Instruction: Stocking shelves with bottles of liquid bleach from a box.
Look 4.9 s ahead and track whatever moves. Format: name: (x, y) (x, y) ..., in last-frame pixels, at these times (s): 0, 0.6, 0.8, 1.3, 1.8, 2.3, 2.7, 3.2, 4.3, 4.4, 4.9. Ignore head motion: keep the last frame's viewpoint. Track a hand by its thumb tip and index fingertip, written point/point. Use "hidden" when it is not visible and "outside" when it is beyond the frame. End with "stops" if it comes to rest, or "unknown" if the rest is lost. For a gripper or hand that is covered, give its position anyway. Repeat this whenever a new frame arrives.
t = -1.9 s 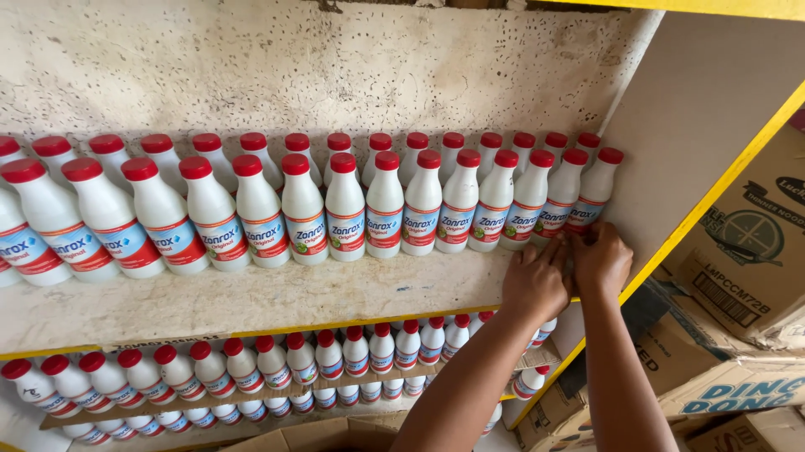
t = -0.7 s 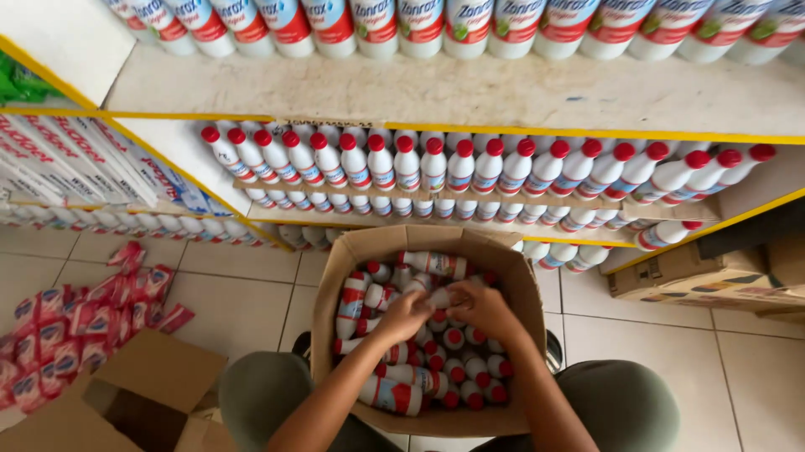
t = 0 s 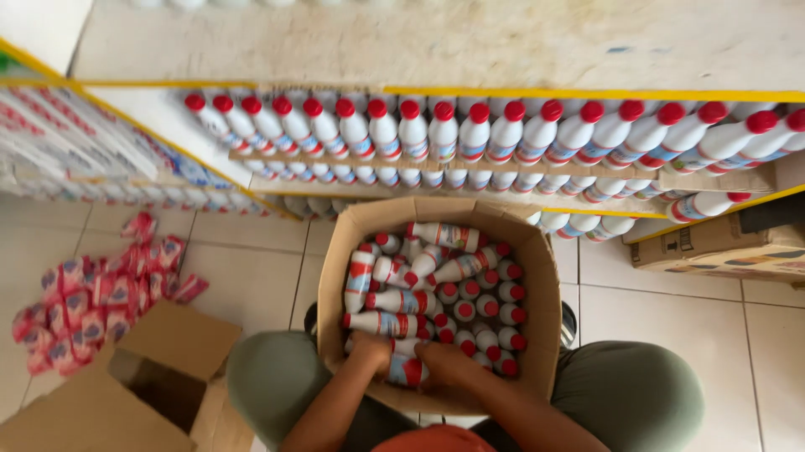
white bleach bottle with red cap: (402, 369) (443, 300) (518, 245) outside outside outside outside outside stops
white bleach bottle with red cap: hidden hidden hidden hidden hidden hidden hidden hidden (417, 355) (415, 356) (422, 337)
left hand: (386, 383)/(384, 349) (444, 299)/(433, 270) (497, 271)/(492, 231) outside outside outside outside outside (405, 358)/(399, 338) (401, 356)/(398, 340) (421, 327)/(415, 305)

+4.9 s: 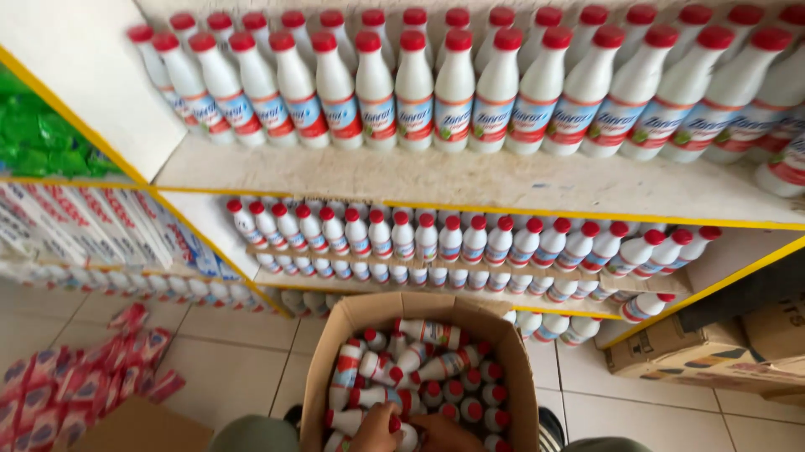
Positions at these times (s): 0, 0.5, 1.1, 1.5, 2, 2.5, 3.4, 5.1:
white bleach bottle with red cap: (402, 434) (529, 281) (776, 160) (803, 132) outside outside (769, 140) (769, 140)
left hand: (403, 425)/(398, 399) (537, 279)/(523, 235) (782, 149)/(779, 111) (736, 173)/(726, 154) (760, 167)/(745, 150) (754, 164)/(757, 146) (501, 312)/(506, 301) (430, 349)/(416, 334)
right hand: outside/(407, 442) (505, 313)/(530, 280) (701, 193)/(768, 177) (721, 199)/(785, 176) (717, 204)/(765, 179) (713, 203)/(768, 175) (533, 293)/(532, 282) (408, 333)/(432, 312)

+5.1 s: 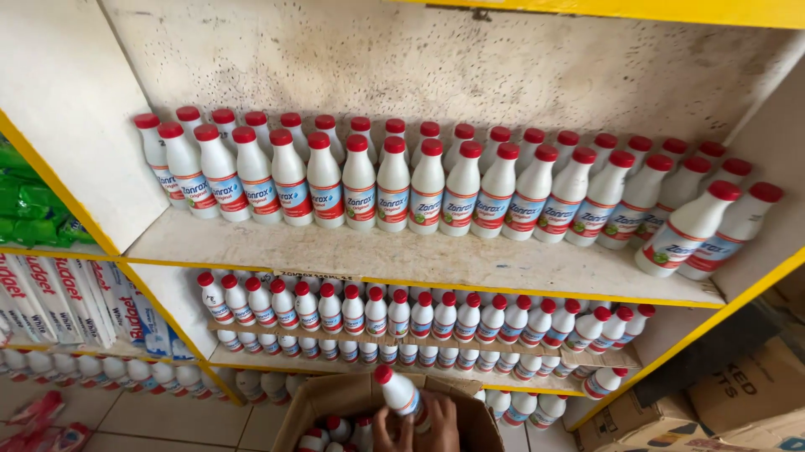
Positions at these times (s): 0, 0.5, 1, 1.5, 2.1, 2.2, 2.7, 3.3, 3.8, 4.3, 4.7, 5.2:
white bleach bottle with red cap: (401, 395) (586, 281) (633, 226) (637, 208) (643, 238) stops
white bleach bottle with red cap: hidden hidden hidden hidden hidden hidden (412, 451) outside (396, 447) (445, 372) (586, 277) (620, 228)
left hand: (415, 433)/(399, 416) (591, 310)/(573, 278) (635, 255)/(617, 226) (638, 235)/(621, 211) (630, 261)/(602, 225) (604, 284)/(582, 250) outside outside outside (443, 421)/(430, 389) (554, 330)/(559, 290) (590, 283)/(600, 247)
right hand: (394, 414)/(419, 389) (573, 308)/(619, 295) (618, 260)/(662, 240) (625, 249)/(660, 237) (634, 262)/(665, 245) (618, 277)/(664, 263) (422, 420)/(421, 396) outside/(403, 447) outside/(406, 433) (445, 392)/(458, 358) (557, 298)/(598, 270) (594, 266)/(634, 237)

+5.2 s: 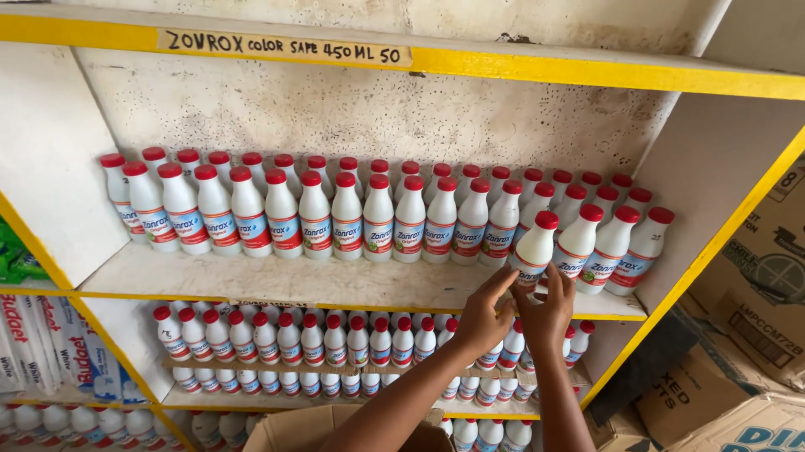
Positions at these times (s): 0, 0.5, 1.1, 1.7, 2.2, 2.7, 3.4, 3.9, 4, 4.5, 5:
white bleach bottle with red cap: outside outside outside outside outside outside (398, 398) (489, 283) (493, 275) (499, 256) (504, 250)
left hand: (511, 301)/(516, 268) (519, 300)/(521, 262) (516, 302)/(522, 271) (355, 420)/(353, 406) outside outside (399, 400)/(384, 392) (491, 290)/(480, 277) (497, 291)/(487, 265) (492, 289)/(481, 270) (491, 284)/(482, 264)
right hand: (517, 286)/(547, 259) (522, 287)/(552, 266) (526, 288)/(553, 268) (391, 419)/(402, 402) outside outside (406, 422)/(408, 386) (490, 306)/(504, 274) (494, 300)/(511, 270) (493, 300)/(513, 279) (497, 290)/(510, 287)

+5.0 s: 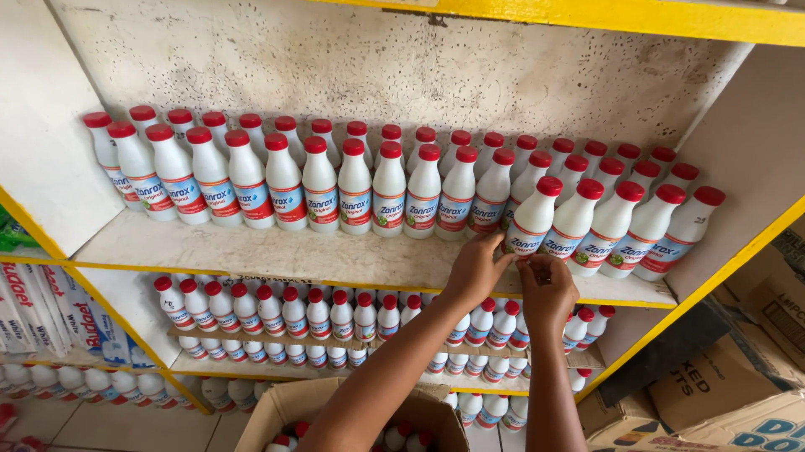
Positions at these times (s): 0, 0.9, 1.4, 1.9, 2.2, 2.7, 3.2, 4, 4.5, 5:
white bleach bottle with red cap: (532, 220) (512, 237) stops
white bleach bottle with red cap: hidden hidden outside outside outside (376, 380) (474, 262) (486, 229) (483, 218) (478, 231)
left hand: (515, 256)/(505, 235) (430, 352)/(431, 330) outside outside outside/(332, 451) (369, 410)/(383, 363) (454, 297)/(459, 255) (475, 261)/(465, 230) (470, 250)/(460, 229) (461, 267)/(449, 242)
right hand: (521, 263)/(535, 260) (485, 333)/(497, 324) outside outside outside (380, 412)/(391, 395) (458, 311)/(483, 286) (470, 265)/(497, 252) (476, 265)/(491, 254) (483, 278)/(501, 266)

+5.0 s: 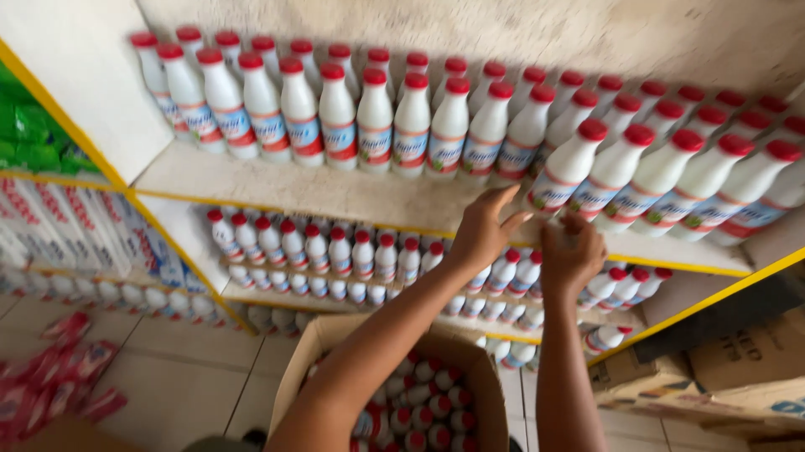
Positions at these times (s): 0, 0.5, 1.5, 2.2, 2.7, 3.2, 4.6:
white bleach bottle with red cap: hidden hidden (368, 395) (503, 224) (513, 181) (516, 170) (542, 187)
left hand: (527, 213)/(516, 186) (398, 363)/(387, 362) (353, 388)/(353, 380) (475, 261)/(472, 217) (488, 214)/(482, 181) (490, 203)/(481, 181) (355, 450)/(348, 429)
right hand: (546, 227)/(569, 216) (413, 361)/(417, 345) (366, 413)/(372, 382) (474, 260)/(510, 232) (489, 221)/(524, 190) (493, 218)/(514, 202) outside/(349, 423)

